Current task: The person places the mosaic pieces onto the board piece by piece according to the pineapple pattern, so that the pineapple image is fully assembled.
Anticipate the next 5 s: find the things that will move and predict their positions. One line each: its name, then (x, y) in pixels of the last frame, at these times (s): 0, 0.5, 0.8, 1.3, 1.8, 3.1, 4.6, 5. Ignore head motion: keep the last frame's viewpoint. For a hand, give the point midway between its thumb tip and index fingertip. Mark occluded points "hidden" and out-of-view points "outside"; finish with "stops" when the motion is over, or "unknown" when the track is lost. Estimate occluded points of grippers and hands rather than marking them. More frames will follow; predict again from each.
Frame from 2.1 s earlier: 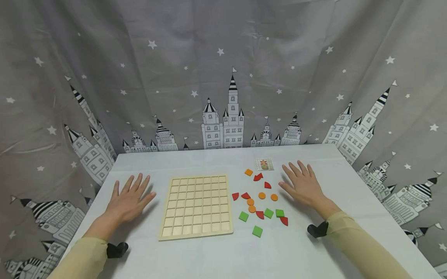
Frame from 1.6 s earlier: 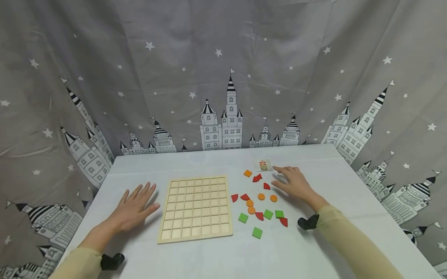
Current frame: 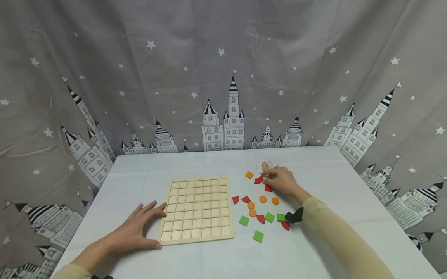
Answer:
red triangle tile: (261, 178) (261, 179) (261, 180) (262, 180) (237, 178) (198, 190) stops
right hand: (254, 178) (253, 178) (255, 180) (255, 180) (231, 178) (191, 189) (250, 173) (248, 176)

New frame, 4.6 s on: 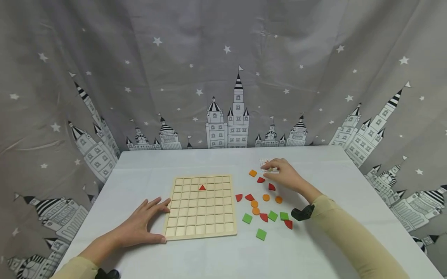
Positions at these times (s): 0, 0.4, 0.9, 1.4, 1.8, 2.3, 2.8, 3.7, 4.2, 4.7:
orange square tile: (253, 173) (253, 173) (253, 173) (251, 173) (250, 173) (224, 180) (203, 192) stops
right hand: (254, 171) (252, 174) (247, 174) (247, 174) (245, 174) (219, 181) (199, 191) stops

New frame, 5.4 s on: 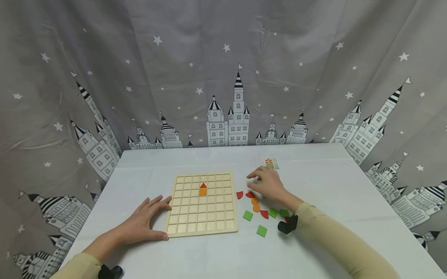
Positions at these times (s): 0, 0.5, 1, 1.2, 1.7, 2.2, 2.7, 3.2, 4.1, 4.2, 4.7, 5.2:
right hand: (239, 181) (266, 183) stops

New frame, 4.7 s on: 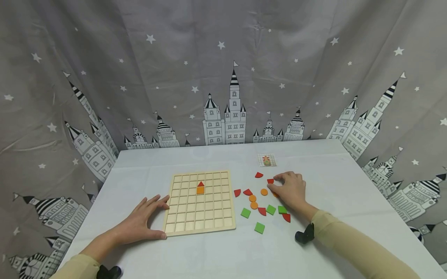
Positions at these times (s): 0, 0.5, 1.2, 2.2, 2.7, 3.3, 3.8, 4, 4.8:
red quarter-circle tile: (270, 181) (270, 180) (219, 181) (209, 188) stops
right hand: (263, 182) (263, 181) (213, 181) (201, 190) (201, 190) (203, 187) (226, 177) (241, 175) (251, 176)

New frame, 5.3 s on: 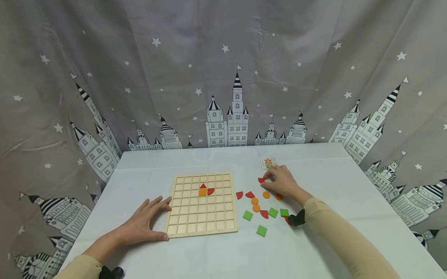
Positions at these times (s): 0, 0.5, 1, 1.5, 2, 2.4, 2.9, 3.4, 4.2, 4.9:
red quarter-circle tile: (261, 181) (262, 180) (261, 181) (261, 181) (249, 178) (207, 188) (194, 192) stops
right hand: (254, 182) (256, 181) (255, 181) (255, 182) (243, 179) (203, 188) (189, 192) (189, 192) (225, 177) (259, 181)

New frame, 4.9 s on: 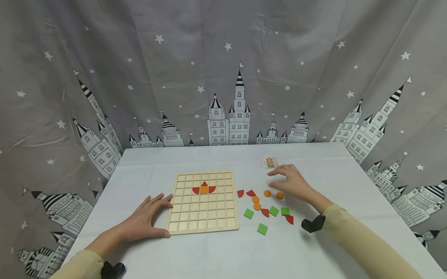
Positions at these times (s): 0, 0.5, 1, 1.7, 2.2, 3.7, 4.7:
orange round tile: (280, 195) (280, 195) (279, 195) (278, 194) (249, 185) (203, 197) (203, 198)
right hand: (260, 180) (271, 193) (271, 195) (270, 195) (241, 185) (197, 197) (228, 184)

